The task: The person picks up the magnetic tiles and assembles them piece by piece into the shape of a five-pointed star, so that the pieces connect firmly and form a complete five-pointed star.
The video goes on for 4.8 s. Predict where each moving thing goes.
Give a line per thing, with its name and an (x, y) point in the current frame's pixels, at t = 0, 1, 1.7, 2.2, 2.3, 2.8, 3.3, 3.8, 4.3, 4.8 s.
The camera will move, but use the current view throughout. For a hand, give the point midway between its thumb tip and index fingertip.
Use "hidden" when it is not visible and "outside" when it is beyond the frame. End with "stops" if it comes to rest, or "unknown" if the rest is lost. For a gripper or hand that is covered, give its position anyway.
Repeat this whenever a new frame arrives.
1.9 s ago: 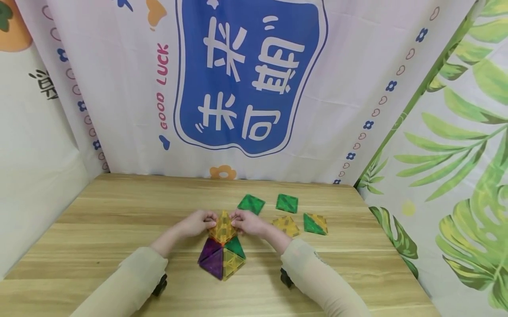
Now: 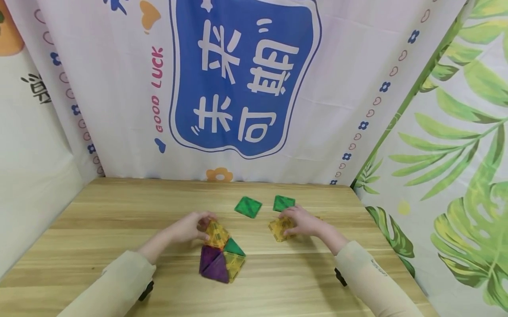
magnetic tile star assembly: (222, 260) (229, 261) (232, 264) stops
yellow magnetic tile pair: (217, 235) (216, 244) (215, 251) (217, 256) stops
yellow magnetic tile pair: (281, 228) (282, 228) (283, 227) (277, 225) (273, 224) (265, 220) (255, 219) (246, 224) (241, 229) (241, 230)
left hand: (208, 229) (203, 239) (201, 246) (202, 250) (202, 251) (202, 248) (210, 231) (221, 220) (227, 220) (228, 220)
right hand: (274, 225) (277, 225) (277, 218) (271, 213) (269, 211) (259, 204) (248, 202) (239, 207) (234, 212) (236, 213)

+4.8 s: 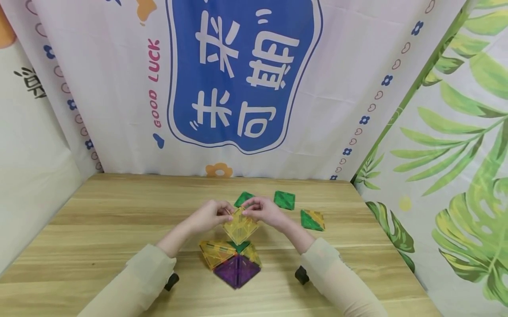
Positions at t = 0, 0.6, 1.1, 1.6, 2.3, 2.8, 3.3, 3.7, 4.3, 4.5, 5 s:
yellow magnetic tile pair: (216, 253) (216, 253) (216, 253) (216, 253) (216, 253) (216, 253) (215, 254) (213, 258) (214, 265) (214, 267) (216, 272)
yellow magnetic tile pair: (240, 226) (238, 228) (238, 232) (238, 233) (237, 235) (237, 236) (237, 236) (233, 237) (227, 239) (226, 239) (224, 242)
left hand: (227, 217) (225, 217) (225, 222) (225, 225) (223, 229) (229, 224) (229, 229) (225, 232) (218, 235) (217, 236) (215, 240)
right hand: (236, 209) (236, 213) (236, 219) (235, 221) (238, 219) (259, 213) (281, 210) (295, 212) (301, 216) stops

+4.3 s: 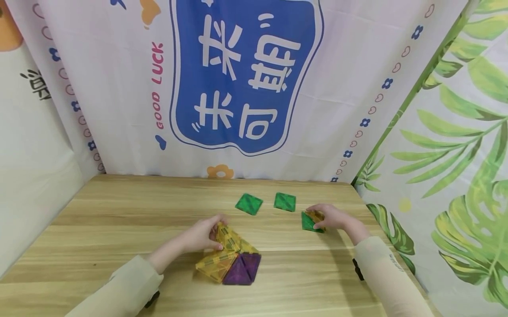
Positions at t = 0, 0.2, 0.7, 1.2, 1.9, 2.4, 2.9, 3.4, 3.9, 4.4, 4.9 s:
yellow magnetic tile pair: (215, 266) (216, 268) (218, 272) (218, 273) (219, 273) (219, 274) (220, 274) (222, 276) (226, 277) (229, 277) (231, 277)
yellow magnetic tile pair: (229, 240) (227, 239) (226, 243) (224, 244) (223, 244) (223, 245) (223, 245) (223, 247) (223, 249) stops
green and yellow magnetic tile pair: (313, 221) (312, 221) (312, 219) (311, 217) (311, 216) (307, 215) (302, 211) (294, 207) (281, 207) (268, 212) (262, 217)
left hand: (219, 236) (218, 237) (216, 241) (214, 242) (214, 243) (213, 244) stops
right hand: (302, 217) (301, 218) (301, 216) (300, 213) (301, 210) (297, 207) (293, 203) (288, 198) (273, 198) (261, 203) (255, 207)

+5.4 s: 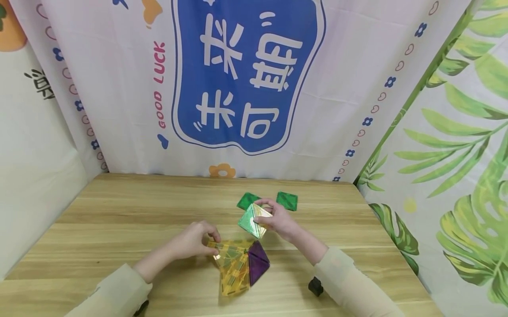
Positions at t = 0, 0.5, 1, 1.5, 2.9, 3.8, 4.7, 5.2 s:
yellow magnetic tile pair: (226, 253) (226, 253) (226, 253) (226, 253) (226, 253) (226, 253) (219, 257) (217, 262)
green and yellow magnetic tile pair: (255, 220) (251, 221) (249, 220) (244, 227) (244, 230) (243, 233) (235, 234) (231, 236)
left hand: (213, 248) (221, 232) (231, 217) (231, 218) (231, 223) (230, 227) (226, 225) (219, 227)
right hand: (247, 211) (244, 211) (242, 209) (242, 213) (241, 219) (242, 221) (269, 204) (278, 200)

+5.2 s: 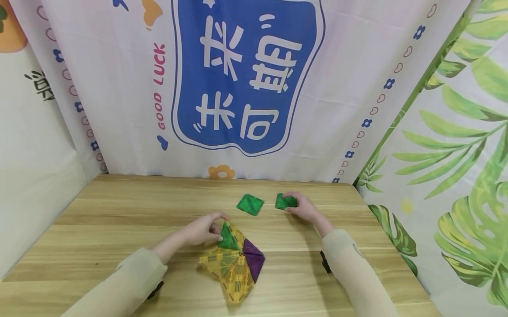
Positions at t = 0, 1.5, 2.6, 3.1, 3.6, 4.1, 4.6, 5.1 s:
yellow magnetic tile pair: (237, 283) (253, 276) (260, 269) stops
yellow magnetic tile pair: (217, 263) (225, 272) (232, 272) stops
green and yellow magnetic tile pair: (230, 237) (225, 246) (224, 249) stops
green magnetic tile pair: (286, 202) (289, 210) (290, 209) (288, 205) (278, 199) (261, 204) (249, 216) (247, 221)
left hand: (219, 228) (213, 239) (210, 245) (210, 246) (215, 234) (225, 207) (233, 206) (231, 212)
right hand: (278, 201) (282, 204) (286, 203) (284, 199) (272, 193) (257, 197) (247, 206) (245, 211)

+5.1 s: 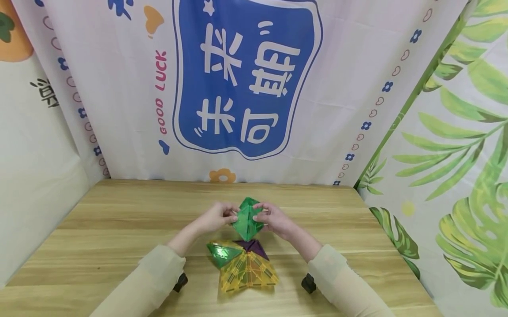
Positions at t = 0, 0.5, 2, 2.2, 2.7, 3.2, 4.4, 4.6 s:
green magnetic tile pair: (248, 224) (246, 230) (243, 234) (243, 234) (243, 233) (239, 234) stops
green magnetic tile pair: (249, 203) (249, 203) (250, 207) (250, 207) (250, 207) (255, 208) (276, 217) (277, 218)
left hand: (232, 215) (231, 223) (223, 237) (220, 242) (217, 246) (214, 248) (227, 238) (230, 240)
right hand: (246, 213) (243, 219) (250, 207) (249, 205) (247, 207) (252, 209) (271, 216) (271, 216)

